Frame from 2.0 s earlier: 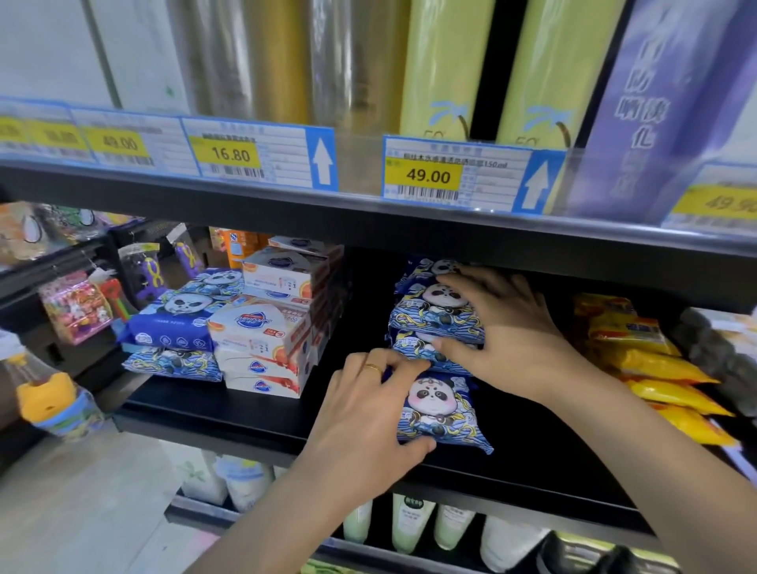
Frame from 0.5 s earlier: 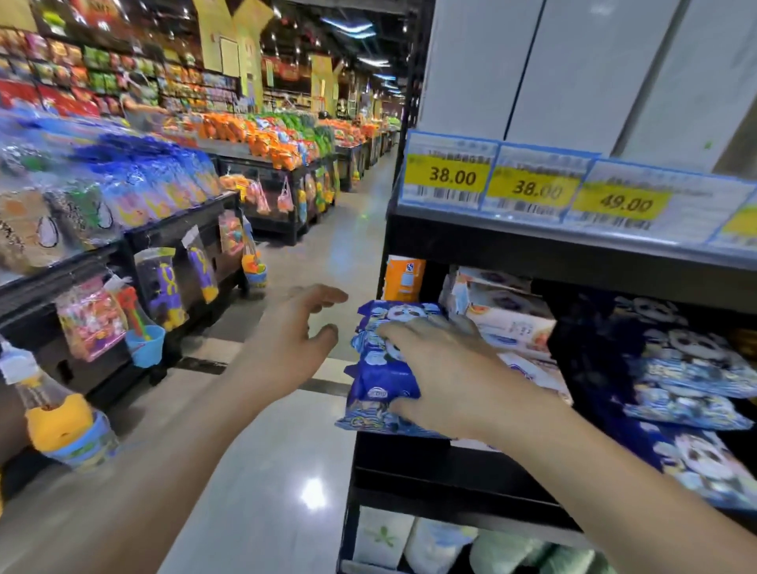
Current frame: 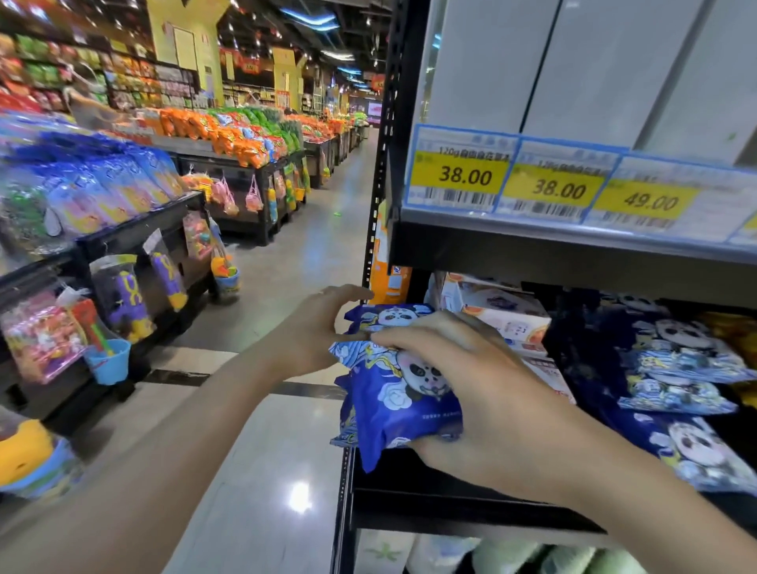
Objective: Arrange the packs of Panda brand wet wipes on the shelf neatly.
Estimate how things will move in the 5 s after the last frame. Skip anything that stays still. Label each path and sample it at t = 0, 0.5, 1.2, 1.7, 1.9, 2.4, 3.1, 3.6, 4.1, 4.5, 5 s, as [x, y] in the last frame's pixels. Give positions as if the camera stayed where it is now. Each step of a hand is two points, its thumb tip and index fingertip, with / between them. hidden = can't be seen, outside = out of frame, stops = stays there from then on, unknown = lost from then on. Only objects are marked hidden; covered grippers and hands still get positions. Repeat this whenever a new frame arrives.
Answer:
blue panda wet wipes pack: [400, 396] [407, 395] [570, 442] [756, 412] [702, 426] [711, 449] [718, 458] [737, 460] outside stops
blue panda wet wipes pack: [388, 316] [370, 308] [402, 483] [707, 540] [701, 538] outside [710, 395] [699, 392] [723, 399] stops
blue panda wet wipes pack: [345, 428] [345, 428] [345, 428] [345, 428] [345, 428] [345, 428] [345, 428] [345, 428] [345, 428] [345, 428] [370, 407]
left hand: [365, 345]/[369, 293] [360, 347]/[353, 288] outside/[365, 422] outside/[723, 519] outside/[702, 508] outside outside/[730, 359] outside/[722, 342] outside/[755, 355] [726, 496]/[683, 402] [403, 454]/[371, 380]
right hand: [406, 439]/[372, 333] [416, 412]/[388, 334] [611, 505]/[576, 386] outside outside/[736, 413] outside/[730, 419] outside outside outside outside [425, 409]/[407, 388]

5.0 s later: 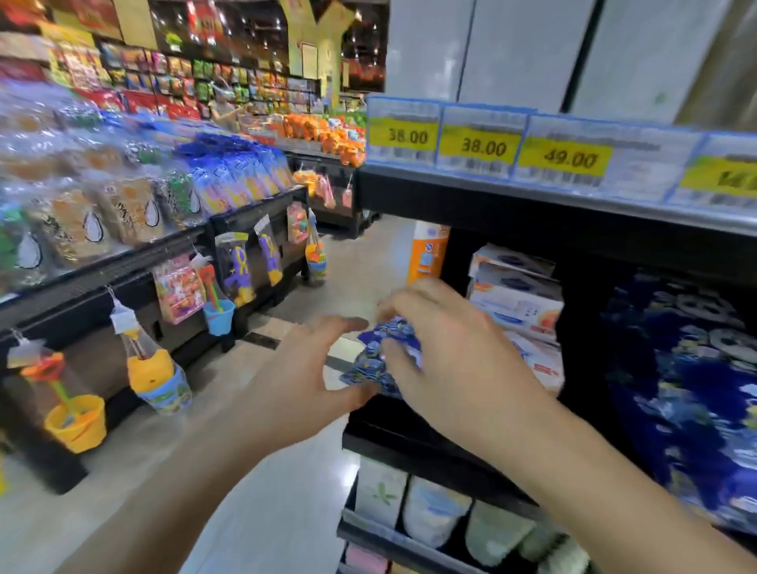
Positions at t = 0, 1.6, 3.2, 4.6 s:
blue panda wet wipes pack: [381, 361] [531, 429] outside outside
blue panda wet wipes pack: hidden [339, 321] [703, 308] hidden
left hand: [377, 382]/[369, 324] [280, 362]/[288, 319] [693, 299]/[662, 285] [667, 400]/[679, 342]
right hand: [386, 338]/[374, 317] [513, 528]/[487, 445] outside outside

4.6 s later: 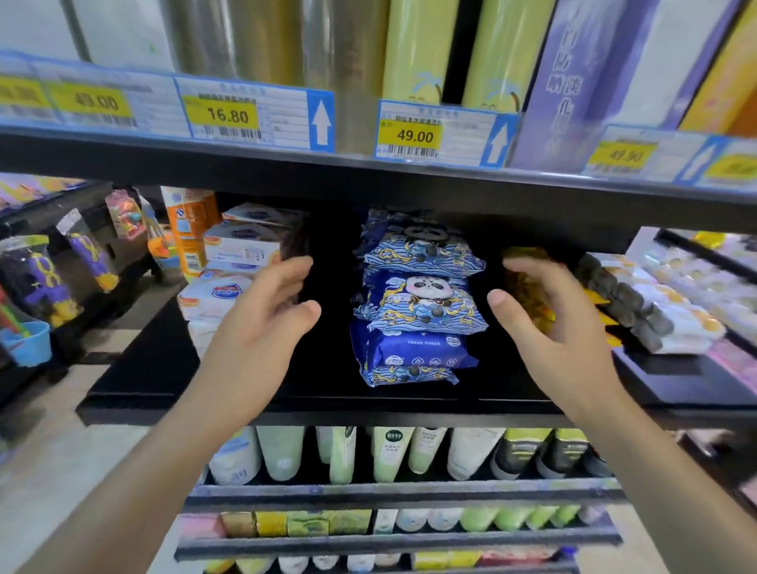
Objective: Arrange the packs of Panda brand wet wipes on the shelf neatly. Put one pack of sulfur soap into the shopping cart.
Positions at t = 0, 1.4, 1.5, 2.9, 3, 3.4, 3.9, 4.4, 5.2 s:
yellow sulfur soap pack: [566, 295] [566, 295] [568, 295] [583, 351] [582, 356] [575, 356] [598, 368] [603, 378] [603, 390]
left hand: [309, 299]/[315, 253] [533, 371]/[531, 354] [533, 371]/[530, 354] [596, 349]/[589, 344] [587, 354]/[584, 348] [585, 359]/[585, 343] [619, 376]/[623, 352] [620, 396]/[636, 363] [618, 363]/[596, 368]
right hand: [499, 290]/[504, 265] [639, 329]/[635, 300] [614, 310]/[605, 281] [637, 368]/[634, 344] [639, 374]/[642, 341] [660, 361]/[664, 331] [688, 344]/[648, 327] [687, 350]/[636, 356] [660, 385]/[661, 368]

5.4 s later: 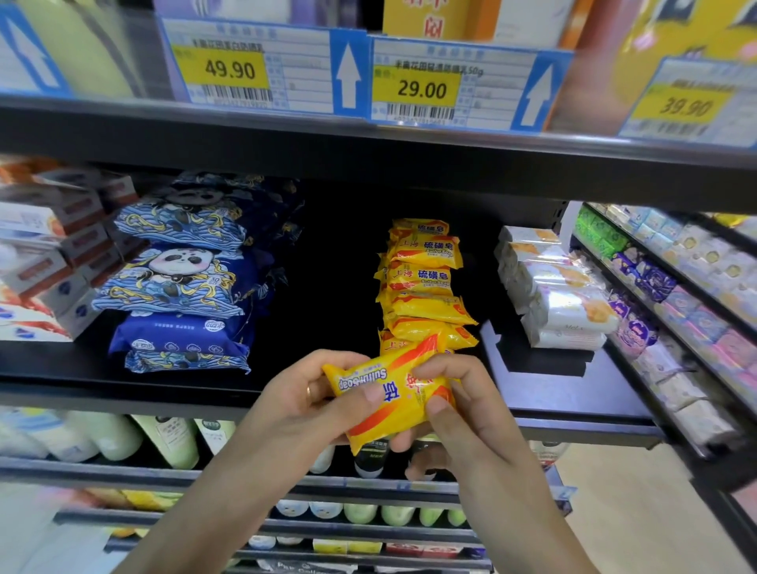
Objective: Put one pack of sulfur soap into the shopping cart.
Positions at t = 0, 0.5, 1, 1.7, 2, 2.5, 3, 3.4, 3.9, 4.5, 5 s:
yellow sulfur soap pack: [390, 391] [397, 410] [434, 408] outside outside hidden outside outside outside outside outside
left hand: [375, 392]/[379, 368] [412, 420]/[387, 408] [433, 441]/[424, 415] [549, 543]/[550, 526] outside outside outside outside outside outside outside
right hand: [434, 394]/[414, 383] [442, 398]/[460, 367] [449, 419]/[456, 380] outside outside unknown

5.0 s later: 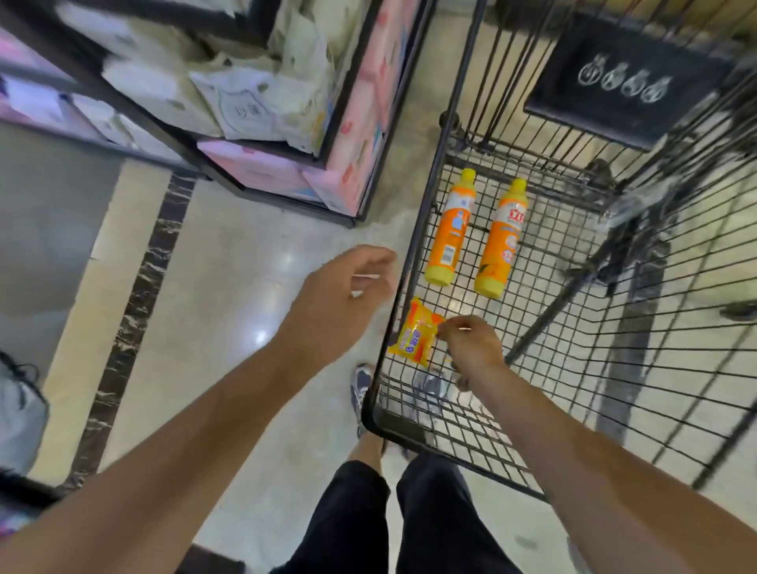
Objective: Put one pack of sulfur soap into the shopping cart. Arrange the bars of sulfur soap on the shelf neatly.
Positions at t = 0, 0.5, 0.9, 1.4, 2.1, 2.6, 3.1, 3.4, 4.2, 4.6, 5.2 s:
left hand: [388, 275]/[399, 254] [110, 357]/[122, 349] unknown
right hand: [443, 320]/[445, 323] [471, 457]/[452, 503] unknown

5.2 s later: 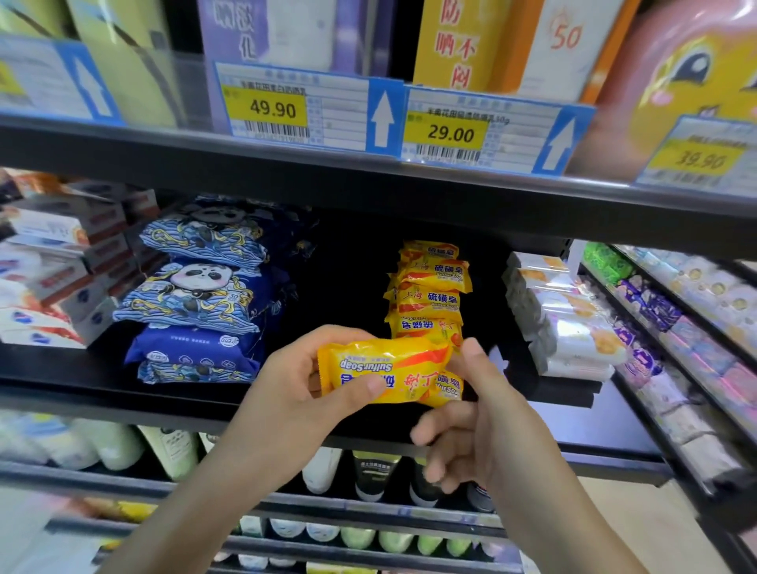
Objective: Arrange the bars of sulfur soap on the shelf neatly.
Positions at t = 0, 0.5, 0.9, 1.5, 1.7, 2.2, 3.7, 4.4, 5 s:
yellow sulfur soap pack: [384, 369] [405, 397] [408, 410] [416, 421] [425, 417] [420, 433] [336, 294] [327, 306] [337, 308]
left hand: [382, 382]/[380, 347] [399, 424]/[404, 381] [380, 439]/[387, 363] [335, 397]/[365, 381] [333, 389]/[372, 386] [370, 376]/[408, 437] [345, 387]/[342, 369] [339, 392]/[338, 378] [351, 374]/[360, 361]
right hand: [466, 339]/[417, 356] [431, 360]/[389, 392] [427, 404]/[412, 378] [437, 437]/[437, 393] [443, 438]/[448, 396] [439, 455]/[437, 418] [346, 310]/[341, 280] [343, 308]/[337, 290] [440, 286]/[439, 251]

